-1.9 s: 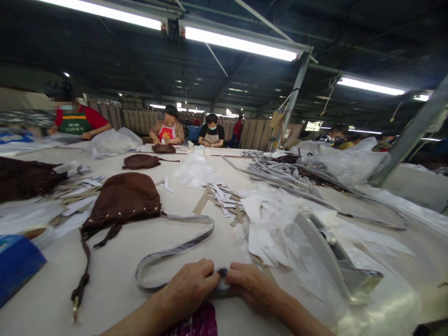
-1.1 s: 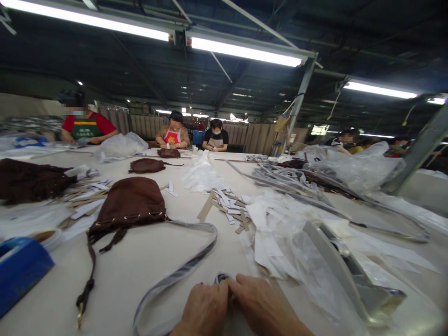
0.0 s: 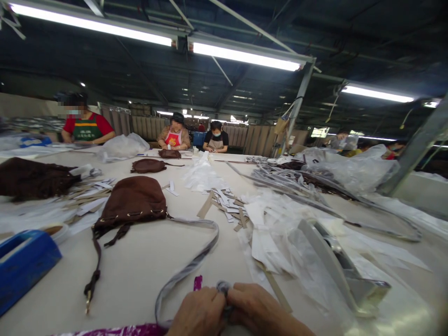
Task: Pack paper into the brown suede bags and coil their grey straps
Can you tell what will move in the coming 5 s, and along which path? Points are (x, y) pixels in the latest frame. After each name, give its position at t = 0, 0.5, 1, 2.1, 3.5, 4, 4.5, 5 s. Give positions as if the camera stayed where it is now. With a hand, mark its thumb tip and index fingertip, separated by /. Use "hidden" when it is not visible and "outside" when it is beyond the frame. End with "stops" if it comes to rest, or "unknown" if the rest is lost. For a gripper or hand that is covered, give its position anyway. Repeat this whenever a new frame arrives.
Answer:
grey bag strap: (189, 267) (200, 260) (207, 258) (213, 266) (213, 259) (212, 262) (216, 267) (229, 285)
left hand: (218, 315)/(222, 313) (218, 314)/(221, 314) (220, 307)/(221, 311) (225, 324)/(229, 309) (227, 302)/(230, 309) (226, 307)/(230, 312) (230, 305)/(231, 311) (203, 274)/(225, 268)
right hand: (230, 318)/(230, 314) (237, 321)/(233, 313) (242, 321)/(242, 315) (240, 322)/(239, 314) (244, 308)/(243, 304) (241, 311)/(239, 309) (241, 309)/(240, 310) (245, 309)/(247, 308)

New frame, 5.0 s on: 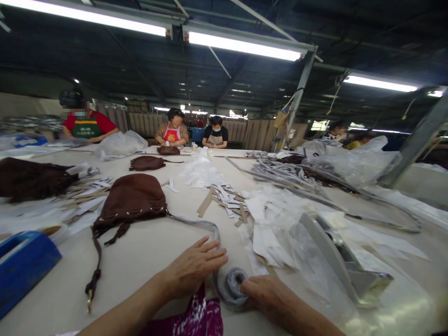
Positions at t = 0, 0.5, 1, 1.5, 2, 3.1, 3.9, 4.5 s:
grey bag strap: (230, 280) (226, 297) (208, 312) (221, 295) (225, 292) (225, 271) (228, 271) (190, 272)
left hand: (203, 270)/(225, 263) (185, 308)/(181, 318) (181, 334)/(202, 313) (210, 310)/(212, 313) (216, 311)/(211, 319) (231, 300)/(232, 302) (226, 289)/(224, 291) (230, 278)/(228, 276)
right hand: (246, 302)/(248, 301) (250, 302)/(250, 302) (235, 303)/(237, 304) (236, 307)/(240, 306) (239, 303)/(242, 308) (241, 301)/(235, 289) (240, 287)/(240, 285) (237, 269)/(221, 265)

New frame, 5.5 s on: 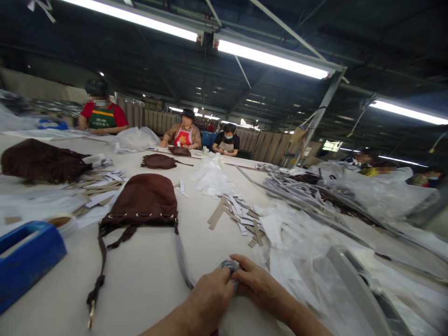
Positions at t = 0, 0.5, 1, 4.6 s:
grey bag strap: (227, 271) (221, 269) (220, 264) hidden
left hand: (226, 293)/(233, 292) (216, 290)/(217, 289) (214, 284)/(220, 281) unknown
right hand: (238, 284)/(229, 283) (232, 285)/(221, 284) (233, 276)/(220, 270) unknown

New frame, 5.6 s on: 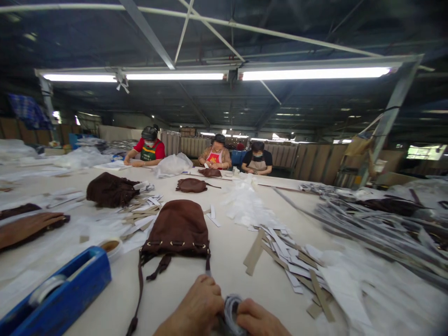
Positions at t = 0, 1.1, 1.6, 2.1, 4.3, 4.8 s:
grey bag strap: (232, 313) (237, 313) (237, 307) (243, 308) hidden hidden
white and tan paper strip: (214, 216) (214, 216) (214, 216) (214, 216) (214, 216) (220, 232)
left hand: (218, 324)/(220, 319) (211, 309)/(226, 299) (188, 277)/(199, 280) (211, 294)/(233, 275) unknown

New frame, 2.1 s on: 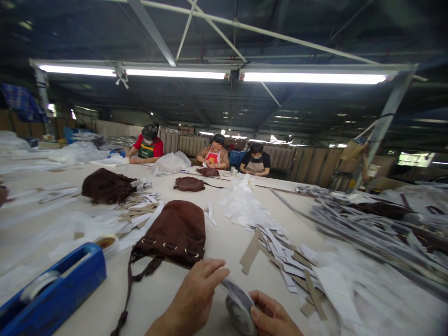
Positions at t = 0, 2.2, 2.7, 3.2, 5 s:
grey bag strap: (239, 308) hidden hidden (200, 275) (195, 279)
white and tan paper strip: (211, 215) (211, 215) (218, 231) (230, 261) outside
right hand: (253, 311)/(243, 308) (245, 249)/(240, 253) unknown

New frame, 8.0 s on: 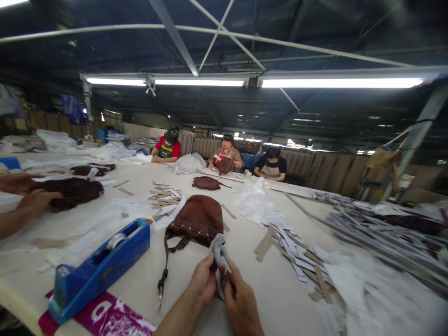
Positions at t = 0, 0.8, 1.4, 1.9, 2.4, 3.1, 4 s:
grey bag strap: (219, 252) (220, 255) (219, 255) (225, 255) (226, 256) (227, 254) (231, 259)
white and tan paper strip: (225, 265) (228, 283) (235, 258) (232, 265) (231, 265) (235, 263) hidden
left hand: (214, 253)/(217, 253) (218, 250)/(220, 254) (216, 249)/(219, 254) (226, 253)/(226, 260) (229, 256)/(226, 259) (229, 253)/(231, 257) (229, 266)/(233, 266)
right hand: (229, 280)/(226, 260) (246, 296)/(234, 273) (236, 259)/(233, 253) (232, 265)/(237, 261) (228, 260)/(234, 259) (231, 259)/(237, 260) (226, 266)/(229, 255)

